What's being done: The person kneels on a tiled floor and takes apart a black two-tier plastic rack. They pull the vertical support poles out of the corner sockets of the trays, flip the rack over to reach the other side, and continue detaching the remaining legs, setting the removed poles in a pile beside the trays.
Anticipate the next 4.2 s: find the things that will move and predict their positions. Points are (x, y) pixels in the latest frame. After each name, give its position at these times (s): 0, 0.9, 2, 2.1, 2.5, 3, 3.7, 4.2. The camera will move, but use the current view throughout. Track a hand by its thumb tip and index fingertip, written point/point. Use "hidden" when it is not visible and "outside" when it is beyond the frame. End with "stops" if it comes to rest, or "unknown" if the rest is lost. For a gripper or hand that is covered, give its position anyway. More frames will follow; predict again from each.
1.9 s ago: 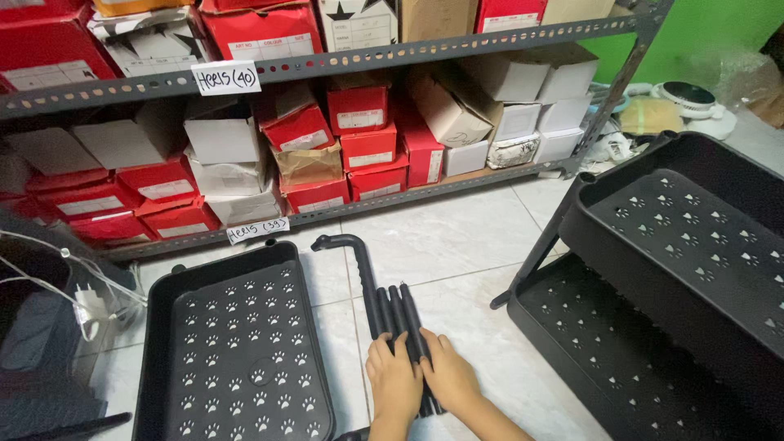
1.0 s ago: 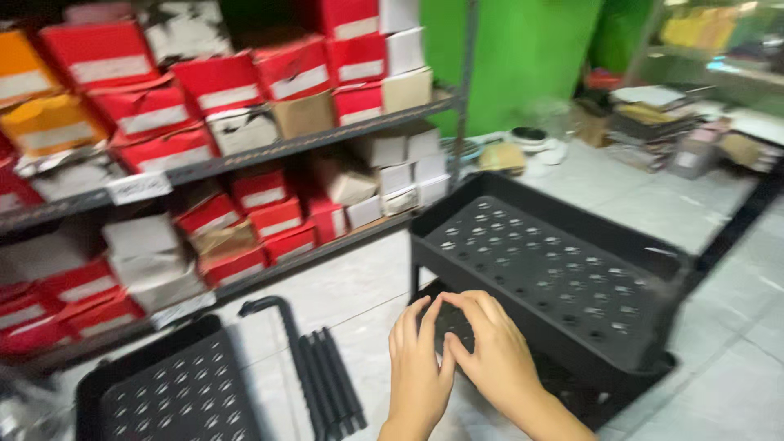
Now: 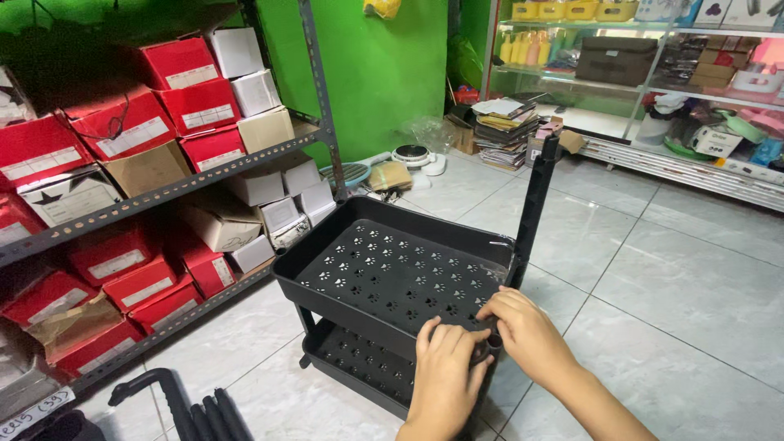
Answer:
black plastic support pole: (535, 202) (535, 202) (535, 202) (535, 202) (535, 202) (502, 268) (469, 270) (466, 273)
left hand: (489, 362)/(486, 335) (416, 375)/(423, 353) (380, 363)/(386, 351) (376, 362)/(382, 350) (422, 350)/(418, 338) (455, 342)/(442, 342) (427, 348)/(415, 346) (426, 348)/(414, 345)
right hand: (501, 322)/(487, 314) (448, 343)/(436, 337) (405, 357)/(422, 346) (401, 356)/(416, 344) (470, 340)/(476, 326) (482, 282)/(476, 279) (491, 267)/(442, 303) (482, 274)/(443, 293)

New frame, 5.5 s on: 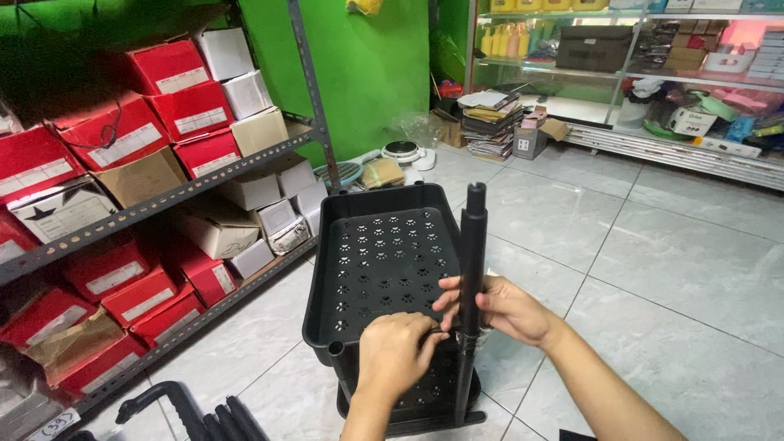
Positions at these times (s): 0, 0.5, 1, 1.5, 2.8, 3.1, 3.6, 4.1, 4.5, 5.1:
black two-tier plastic rack: (392, 289) (391, 289) (390, 289) (389, 289) (391, 290) (392, 290) (410, 287) stops
black plastic support pole: (472, 260) (478, 258) (477, 262) (480, 261) (492, 253) (451, 241) (302, 281) (251, 404) (274, 411) (267, 418)
left hand: (444, 334)/(433, 333) (443, 334)/(430, 332) (444, 336)/(431, 334) (442, 335)/(428, 334) (443, 334)/(430, 332) (445, 338)/(434, 330) (299, 366)/(290, 342) (238, 437)/(221, 414) outside/(243, 432) outside/(249, 430)
right hand: (479, 298)/(443, 285) (462, 326)/(456, 297) (479, 314)/(458, 290) (467, 324)/(458, 287) (476, 294)/(457, 291) (458, 277)/(438, 277) (345, 346)/(328, 309) outside/(263, 408) outside/(295, 421) outside/(276, 418)

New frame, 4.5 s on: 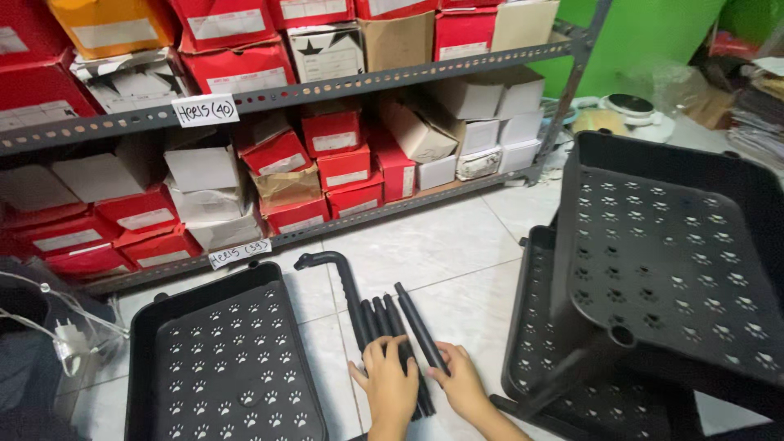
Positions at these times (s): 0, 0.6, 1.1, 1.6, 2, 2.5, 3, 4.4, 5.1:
black two-tier plastic rack: (655, 288) (655, 288) (655, 288) (655, 288) (655, 288) (616, 277) (605, 276) (608, 277) (614, 282)
left hand: (412, 362)/(403, 337) (402, 370)/(399, 335) (404, 370)/(392, 333) (445, 359)/(437, 322) (665, 402)/(679, 348) outside (780, 398)/(763, 371) outside outside
right hand: (430, 374)/(435, 348) (423, 368)/(423, 337) (417, 372)/(417, 337) (467, 370)/(478, 326) (681, 407)/(713, 359) outside (782, 422)/outside (783, 421)/(717, 397) outside/(725, 409)

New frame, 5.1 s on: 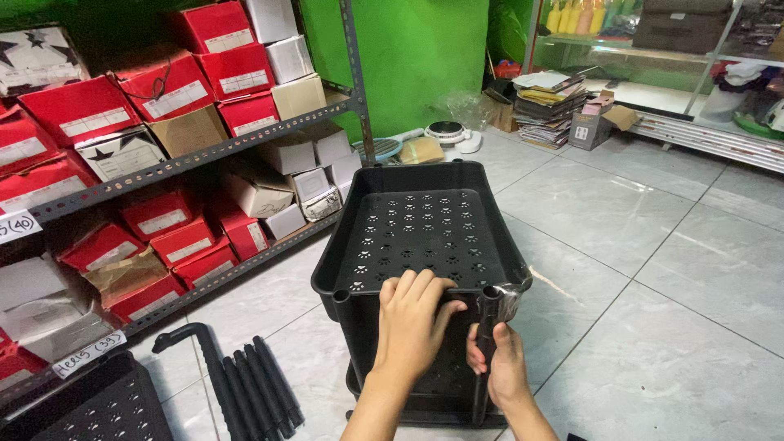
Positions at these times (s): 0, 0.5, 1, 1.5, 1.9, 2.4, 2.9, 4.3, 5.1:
black two-tier plastic rack: (420, 269) (427, 264) (437, 264) (442, 264) (445, 266) (450, 267) (455, 267) (444, 268) (433, 272)
left hand: (462, 304)/(451, 288) (463, 313)/(454, 299) (395, 309)/(384, 299) (406, 315)/(395, 305) (394, 334)/(379, 296) (389, 336)/(369, 314) (393, 334)/(374, 313) (418, 330)/(396, 300) (427, 311)/(412, 292)
right hand: (504, 323)/(472, 336) (471, 350)/(474, 335) (482, 338)/(488, 332) (504, 322)/(522, 314) (425, 360)/(447, 335) (408, 348)/(400, 334) (417, 343)/(402, 340) (450, 353)/(476, 327) (441, 361)/(457, 326)

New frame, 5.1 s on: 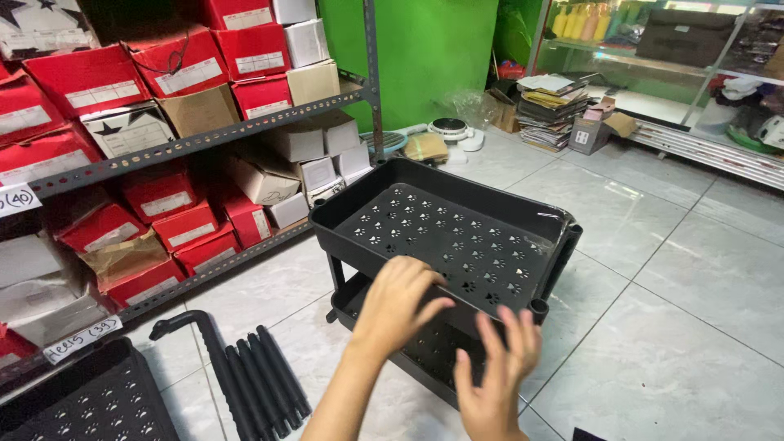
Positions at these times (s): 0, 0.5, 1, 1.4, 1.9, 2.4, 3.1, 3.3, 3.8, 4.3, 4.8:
black two-tier plastic rack: (443, 267) (443, 268) (446, 269) (448, 270) (451, 269) (461, 268) (460, 257) (455, 253) stops
left hand: (451, 304)/(437, 284) (472, 302)/(465, 288) (438, 292)/(433, 275) (422, 292)/(420, 279) (435, 293)/(435, 280) (382, 299)/(376, 289) (464, 307)/(459, 297) (476, 302)/(469, 298) (481, 323)/(470, 302) (439, 331)/(431, 300) (500, 322)/(478, 294)
right hand: (463, 353)/(483, 319) (498, 319)/(503, 288) (451, 310)/(449, 278) (455, 306)/(451, 277) (467, 299)/(464, 273) (416, 303)/(417, 290) (480, 299)/(484, 284) (487, 295)/(491, 280) (495, 297)/(487, 288) (457, 325)/(461, 321) (505, 310)/(504, 299)

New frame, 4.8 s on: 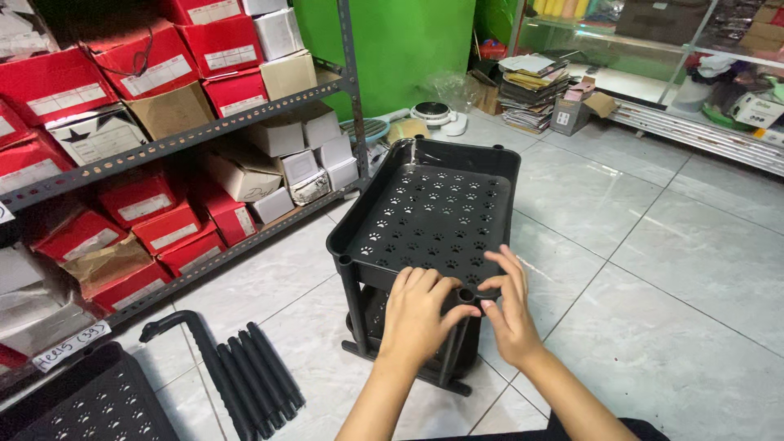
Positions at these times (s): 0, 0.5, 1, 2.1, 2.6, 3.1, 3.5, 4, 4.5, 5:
black two-tier plastic rack: (431, 245) (427, 242) (430, 243) (436, 248) (448, 248) stops
left hand: (479, 311)/(457, 285) (449, 304)/(440, 277) (454, 291)/(440, 283) (470, 290)/(456, 286) (439, 286)/(424, 278) (411, 285)/(399, 278) (400, 289)/(393, 281) (440, 304)/(429, 290) (409, 316)/(402, 291) (409, 307)/(400, 293)
right hand: (484, 299)/(483, 288) (487, 303)/(471, 294) (486, 308)/(455, 317) (509, 302)/(475, 342) (536, 297)/(492, 330) (460, 324)/(521, 289) (431, 323)/(450, 279) (468, 310)/(482, 271) (426, 327)/(417, 317) (427, 321)/(420, 323)

